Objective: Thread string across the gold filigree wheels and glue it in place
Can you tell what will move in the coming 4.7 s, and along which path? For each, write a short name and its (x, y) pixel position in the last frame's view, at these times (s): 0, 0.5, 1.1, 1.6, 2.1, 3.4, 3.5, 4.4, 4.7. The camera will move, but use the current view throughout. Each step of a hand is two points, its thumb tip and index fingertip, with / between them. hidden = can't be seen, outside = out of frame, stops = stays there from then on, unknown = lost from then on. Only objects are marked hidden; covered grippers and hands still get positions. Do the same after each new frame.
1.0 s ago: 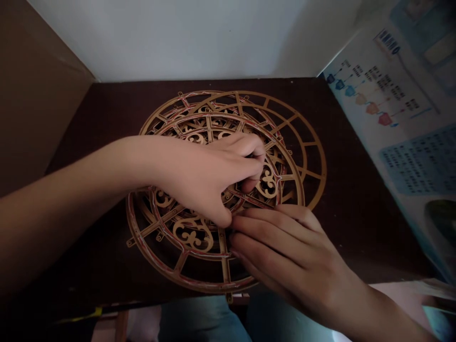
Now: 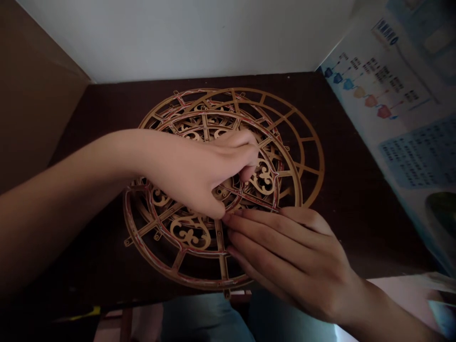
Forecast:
left hand: (219, 204)/(241, 186) (222, 208)/(237, 190) (220, 205)/(236, 190) (221, 209)/(237, 193) (222, 209)/(240, 190) (244, 183)/(257, 179) (244, 183)/(256, 177) (231, 115)/(231, 111) (231, 116)/(230, 111)
right hand: (239, 249)/(230, 241) (239, 248)/(232, 242) (239, 249)/(230, 239) (247, 251)/(227, 241) (247, 254)/(230, 245) (273, 183)/(268, 161) (274, 183)/(269, 161) (257, 156)/(246, 149) (241, 145)/(238, 150)

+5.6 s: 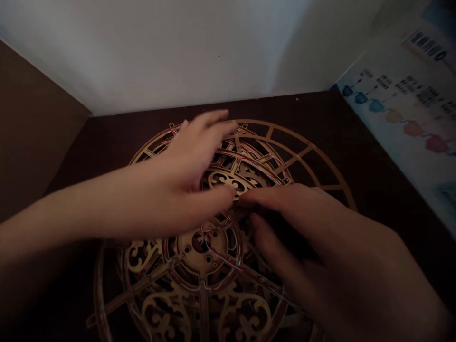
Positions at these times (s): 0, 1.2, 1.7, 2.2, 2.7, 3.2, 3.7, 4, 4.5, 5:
gold filigree wheel with red string: (205, 245) (202, 251) (200, 252) (215, 245) (211, 246) (215, 239) (221, 143) (240, 117) (241, 129) (243, 142)
thin wooden stick: (43, 230) (43, 230) (43, 230) (43, 230) (43, 230) (43, 230) (43, 230) (43, 230) (43, 230) (42, 262)
left hand: (226, 186)/(241, 132) (246, 187)/(233, 144) (243, 183)/(231, 147) (241, 181)/(230, 146) (202, 125)/(209, 121) (142, 22)/(195, 102) (63, 45)/(181, 111) outside/(174, 92) unknown
right hand: (258, 219)/(236, 205) (263, 206)/(270, 231) (220, 196)/(244, 224) unknown

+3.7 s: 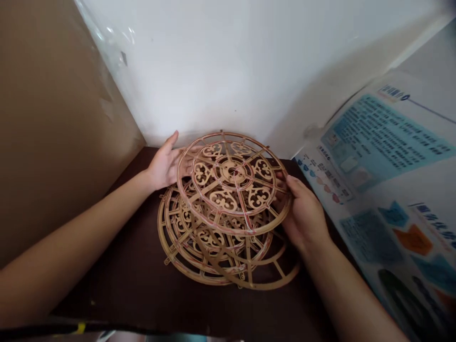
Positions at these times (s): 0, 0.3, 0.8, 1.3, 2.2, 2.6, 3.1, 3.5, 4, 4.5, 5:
gold filigree wheel with red string: (232, 179) (243, 168) (243, 174) (244, 180) (251, 173) (243, 176) (231, 211) (225, 210) (198, 189) (203, 160) (213, 165)
plain gold spoked ring frame: (246, 233) (246, 233) (246, 233) (246, 233) (246, 233) (246, 233) (246, 233) (246, 233) (245, 234) (251, 221) (300, 284)
thin wooden stick: (126, 205) (126, 205) (126, 205) (89, 238) (156, 163) stops
left hand: (184, 133)/(211, 157) (184, 122)/(210, 148) (186, 110)/(185, 120) (85, 289)/(78, 245) (200, 146)/(193, 144) (204, 144)/(208, 147) (194, 138)/(204, 148) unknown

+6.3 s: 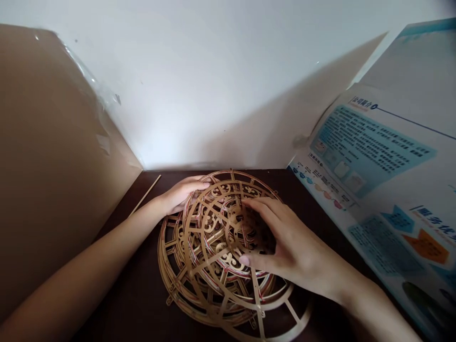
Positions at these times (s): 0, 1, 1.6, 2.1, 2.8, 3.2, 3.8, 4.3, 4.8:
gold filigree wheel with red string: (234, 223) (239, 228) (238, 230) (237, 230) stops
plain gold spoked ring frame: (246, 237) (245, 226) (242, 228) (241, 228) stops
left hand: (212, 186)/(221, 182) (202, 168)/(216, 181) (209, 178)/(219, 184) (210, 181)/(218, 185) (210, 179)/(219, 186) (213, 185)/(217, 190) (212, 185)/(219, 187) (213, 186)/(220, 185) (211, 182)/(217, 186)
right hand: (242, 255)/(241, 205) (241, 241)/(245, 196) (237, 247)/(239, 199) (239, 249)/(237, 202) (240, 251)/(235, 204) (237, 250)/(232, 205) (234, 246)/(228, 204) (235, 248)/(223, 214) (234, 248)/(222, 216)

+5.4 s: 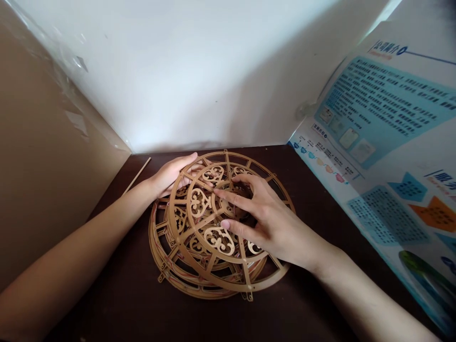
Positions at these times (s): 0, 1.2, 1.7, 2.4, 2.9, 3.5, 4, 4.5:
gold filigree wheel with red string: (227, 211) (226, 218) (229, 229) (225, 243) (232, 179) (242, 161) (245, 159) hidden
plain gold spoked ring frame: (231, 209) (226, 218) (229, 229) (225, 243) (232, 178) (242, 160) (245, 158) hidden
left hand: (202, 158)/(215, 165) (197, 159)/(210, 162) (196, 166)/(208, 170) (213, 171)/(207, 186) (179, 134)/(203, 154) (195, 150)/(197, 161) (184, 136)/(201, 149) unknown
right hand: (224, 225)/(213, 192) (261, 165)/(260, 177) (261, 169)/(262, 183) (253, 175)/(248, 188) (281, 157)/(279, 165) (303, 146)/(290, 158) (299, 154)/(285, 161) unknown

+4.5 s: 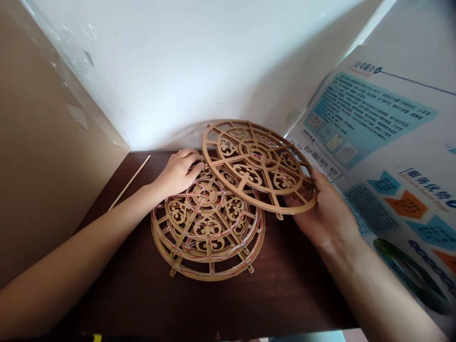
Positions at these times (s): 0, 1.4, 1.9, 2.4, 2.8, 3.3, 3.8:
gold filigree wheel with red string: hidden (193, 214) (200, 190) (183, 217) (175, 232) (168, 239) (170, 243)

